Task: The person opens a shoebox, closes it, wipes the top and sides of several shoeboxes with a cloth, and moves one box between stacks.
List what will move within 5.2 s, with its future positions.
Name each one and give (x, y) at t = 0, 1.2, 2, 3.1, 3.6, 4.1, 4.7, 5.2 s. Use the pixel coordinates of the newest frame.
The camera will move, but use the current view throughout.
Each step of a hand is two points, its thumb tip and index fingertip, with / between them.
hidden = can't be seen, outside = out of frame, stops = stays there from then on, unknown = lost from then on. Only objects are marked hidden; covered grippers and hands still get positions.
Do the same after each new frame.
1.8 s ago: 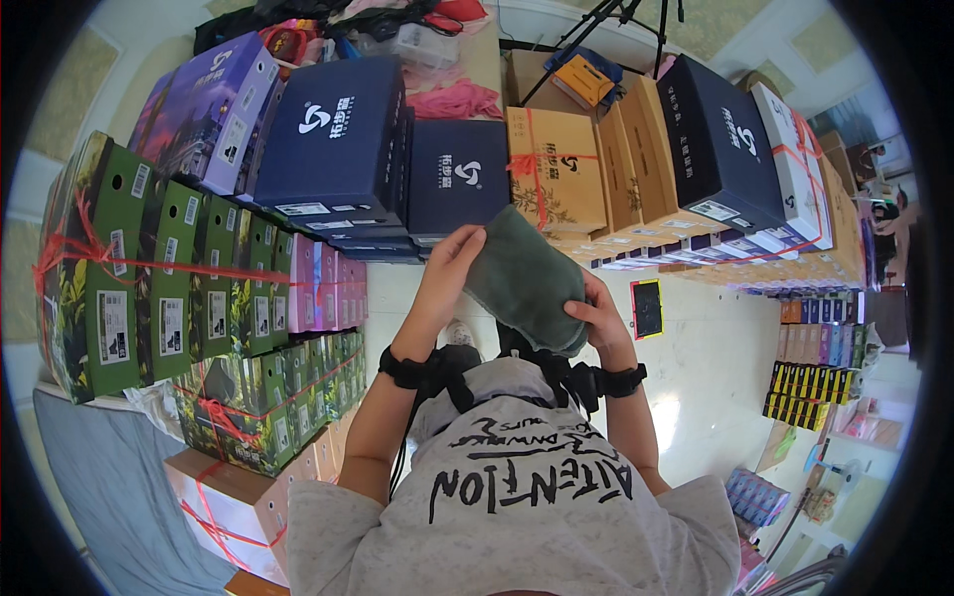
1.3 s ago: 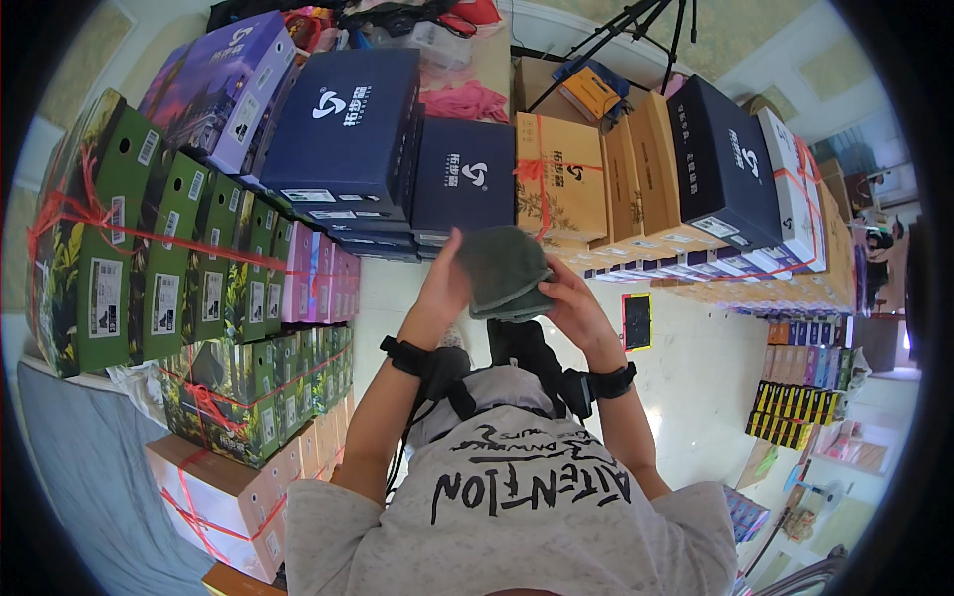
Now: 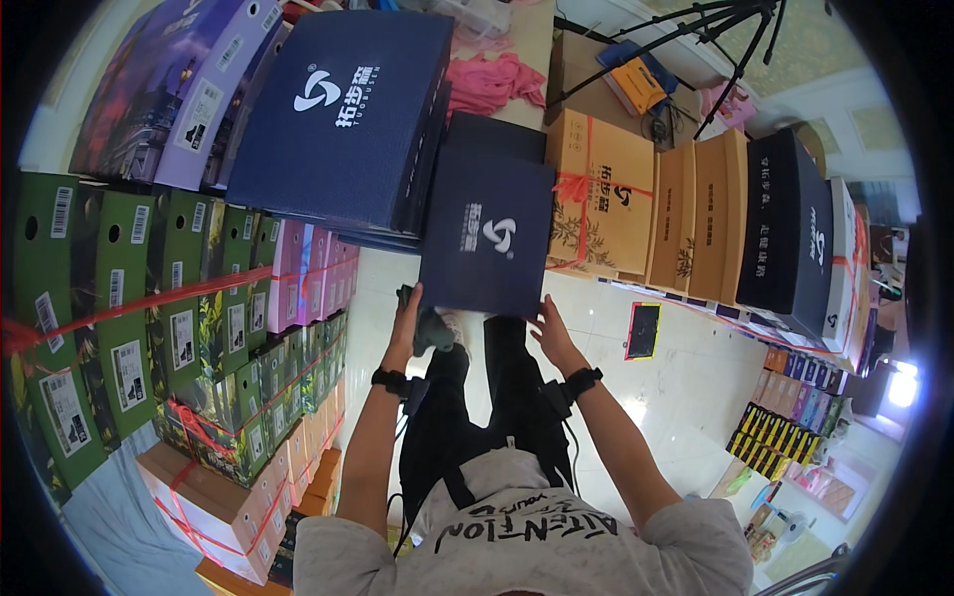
dark green cloth: (429, 326) (410, 450) (757, 369) (826, 380) (815, 380) (812, 305) (813, 113) (807, 294)
navy shoebox with white logo: (487, 231) (522, 336) (837, 284) (836, 242) stops
left hand: (417, 282)/(423, 286) (425, 412)/(415, 379) (834, 320)/(809, 272) (827, 355)/(856, 304) (777, 315)/(793, 324) (826, 281)/(812, 279) (837, 119)/(812, 132) (809, 334)/(800, 280)
right hand: (547, 292)/(530, 298) (576, 420)/(564, 408) (848, 399)/(818, 372) (824, 389)/(833, 359) (856, 368)/(869, 353) (876, 311)/(876, 300) (877, 292)/(873, 273) (877, 296)/(874, 275)

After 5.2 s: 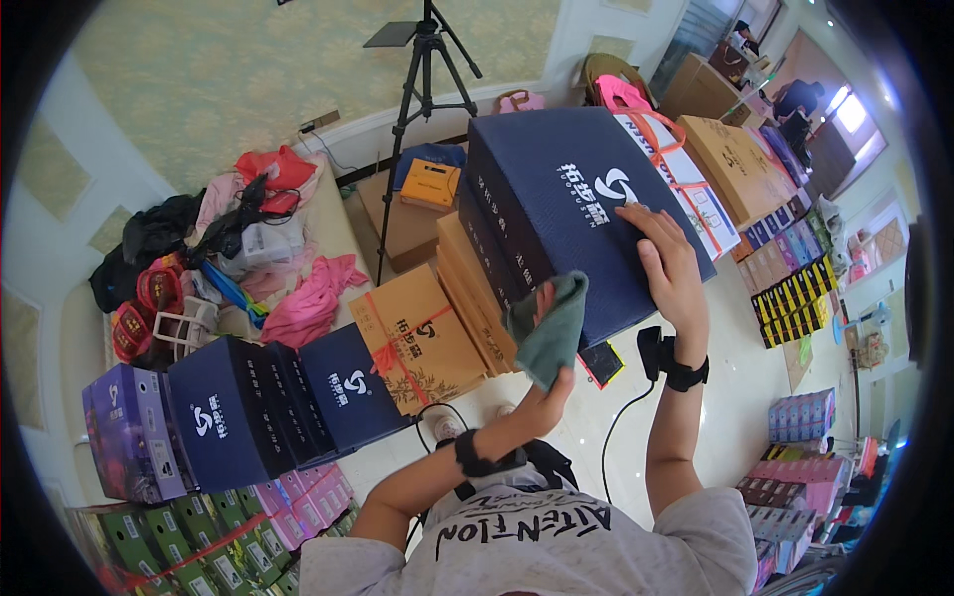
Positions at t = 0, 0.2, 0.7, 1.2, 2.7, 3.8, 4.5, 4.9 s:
dark green cloth: (549, 328) (471, 280) (571, 256) (484, 114) (584, 113) (531, 324) (473, 373) (560, 345)
navy shoebox with white logo: (586, 212) (586, 212) (586, 212) (578, 220) (564, 228) (582, 220) (544, 232) (495, 214)
left hand: (566, 368)/(545, 314) (397, 299)/(439, 235) (588, 315)/(614, 266) (488, 96)/(475, 106) (609, 107)/(582, 123) (538, 356)/(542, 302) (494, 371)/(474, 341) (592, 333)/(556, 299)
right hand: (641, 233)/(627, 210) (653, 218)/(632, 202) (690, 214)/(681, 183) (668, 209)/(666, 184) (703, 287)/(716, 258) (721, 279)/(719, 247) (680, 183)/(650, 148) (593, 134)/(575, 117)

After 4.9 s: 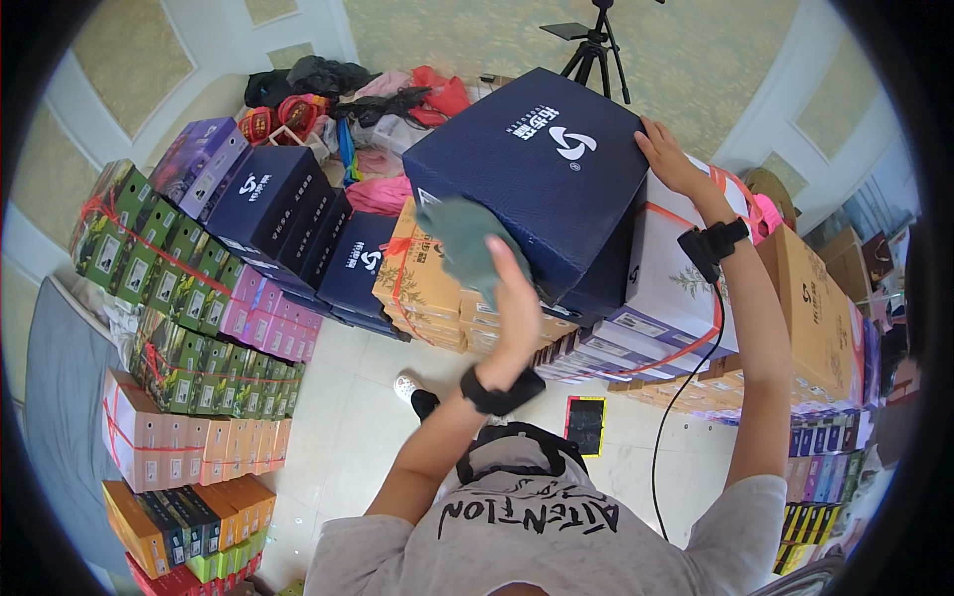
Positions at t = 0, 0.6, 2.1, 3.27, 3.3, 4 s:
dark green cloth: (470, 246) (522, 285) (508, 196) (566, 327) (562, 317) (616, 136)
navy shoebox with white logo: (534, 171) (525, 165) (523, 155) (588, 160) (588, 160) (578, 171)
left hand: (488, 234)/(506, 225) (579, 304)/(558, 274) (524, 213)/(514, 174) (524, 297)/(540, 283) (520, 293)/(537, 277) (619, 151)/(615, 121)
right hand: (639, 136)/(635, 120) (634, 145)/(628, 122) (629, 135)/(641, 121) (653, 307)/(604, 270) (654, 311)/(606, 276) (458, 285)/(460, 235)

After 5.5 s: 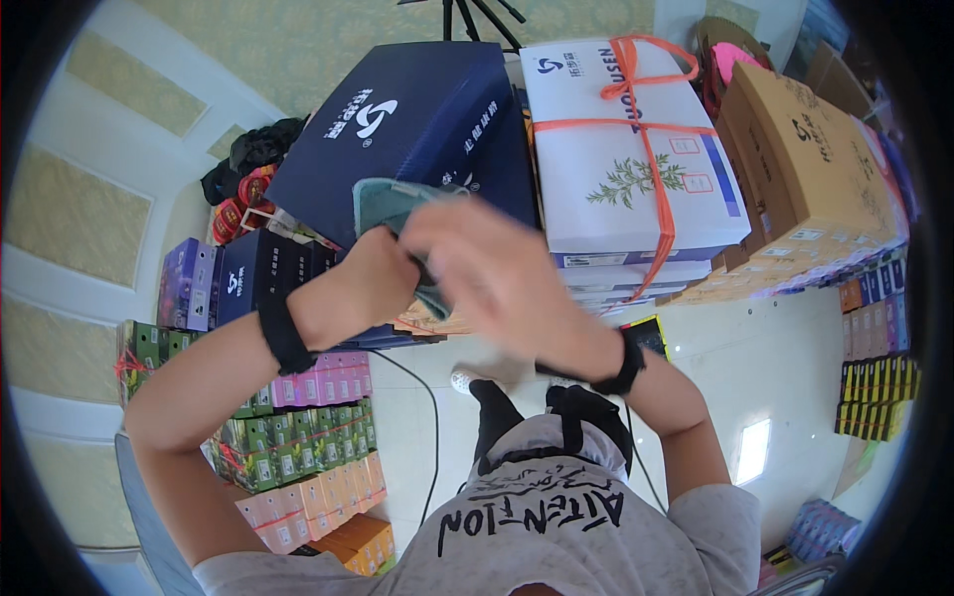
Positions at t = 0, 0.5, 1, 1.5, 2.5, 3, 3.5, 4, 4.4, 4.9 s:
dark green cloth: (402, 221) (366, 304) (331, 283) (316, 214) (352, 287) (382, 193) (407, 59) (372, 104) (344, 337) (373, 393)
navy shoebox with white logo: (400, 137) (375, 150) (369, 153) (391, 151) (355, 188) (426, 159) (443, 156) (463, 162) (456, 144) (477, 147)
left hand: (417, 278)/(437, 244) (380, 319)/(392, 284) (283, 278)/(310, 270) (287, 203)/(311, 189) (333, 298)/(376, 290) (363, 187)/(411, 195) (389, 34)/(422, 45) (331, 95)/(357, 86) (322, 318)/(341, 316) (354, 387)/(363, 377)
right hand: (440, 268)/(424, 240) (380, 197)/(384, 165) (385, 195)/(387, 164) (405, 190)/(397, 166) (352, 286)/(350, 232) (405, 210)/(429, 208) (387, 215)/(432, 205) (424, 189)/(442, 193) (428, 161)/(438, 161) (327, 335)/(333, 334)

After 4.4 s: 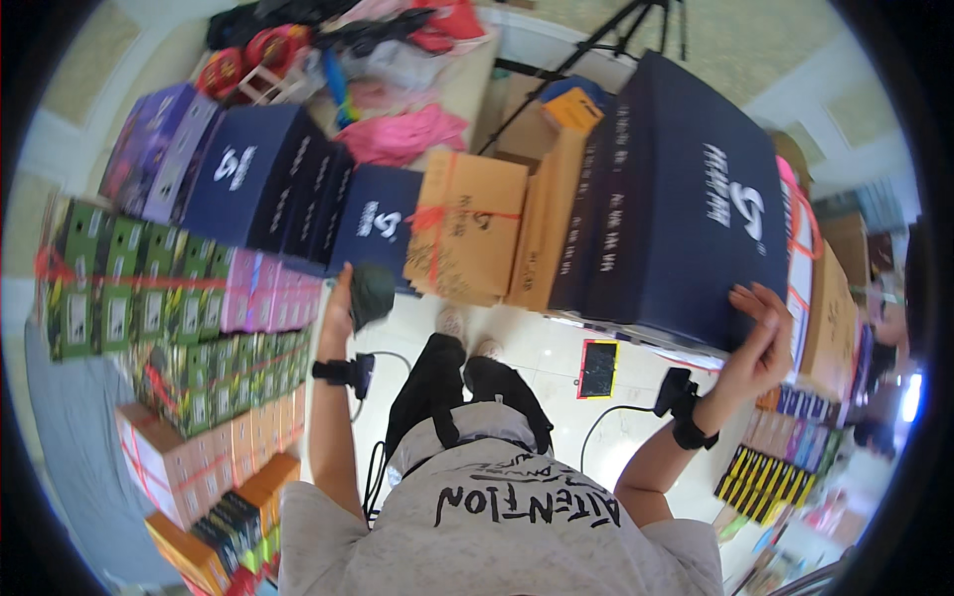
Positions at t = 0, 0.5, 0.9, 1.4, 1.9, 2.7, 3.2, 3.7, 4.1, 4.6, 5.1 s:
dark green cloth: (370, 294) (355, 348) (351, 338) (337, 337) (324, 317) (325, 297) (288, 335) (232, 364) (184, 302) (616, 187) (588, 260)
navy shoebox with white logo: (692, 206) (703, 222) stops
navy shoebox with white logo: (376, 222) (376, 222) (376, 222) (376, 222) (372, 256) (377, 271) (347, 297) (315, 325) (352, 235) (801, 218) (754, 263)
left hand: (346, 261)/(371, 265) (333, 336)/(346, 327) (327, 332)/(344, 320) (319, 323)/(335, 318) (314, 301)/(329, 299) (334, 298)/(342, 298) (296, 332)/(310, 335) (245, 384)/(259, 370) (206, 363)/(220, 289) (723, 260)/(685, 182) (606, 196)/(619, 183)
right hand: (773, 306)/(758, 289) (496, 374)/(492, 366) (413, 310)/(412, 309) (407, 278)/(412, 285) (407, 318)/(412, 321) (416, 301)/(414, 307) (392, 323)/(393, 334) (361, 373)/(382, 374) (431, 477)/(512, 359) (886, 341)/(849, 285) unknown

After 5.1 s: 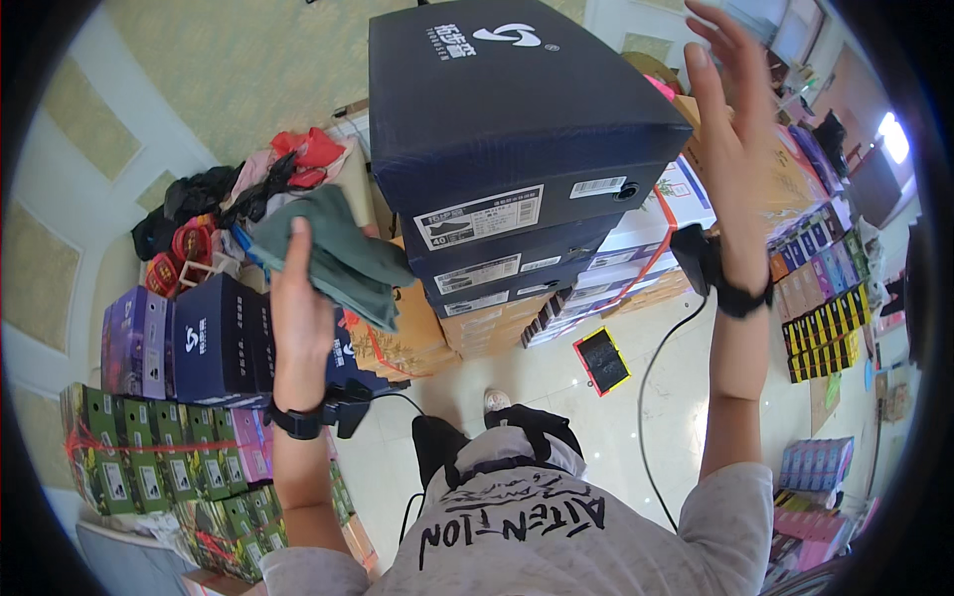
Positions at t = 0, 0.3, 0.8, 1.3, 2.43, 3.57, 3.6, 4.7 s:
dark green cloth: (335, 253) (333, 325) (371, 346) (355, 333) (349, 32) (384, 30) (376, 36) (347, 52)
navy shoebox with white logo: (514, 107) (514, 107) (514, 107) (514, 107) (480, 79) (457, 76) stops
left hand: (299, 215)/(331, 202) (293, 299)/(317, 294) (324, 321)/(343, 313) (313, 327)/(332, 312) (348, 23)/(391, 32) (368, 19)/(396, 25) (367, 33)/(397, 28) (350, 44)/(391, 47)
right hand: (698, 63)/(704, 15) (509, 455)/(438, 453) (505, 488)/(449, 493) (500, 359)/(454, 338) (538, 132)/(558, 96) (565, 177)/(567, 114) (569, 191)/(567, 119) (546, 152)/(553, 108)

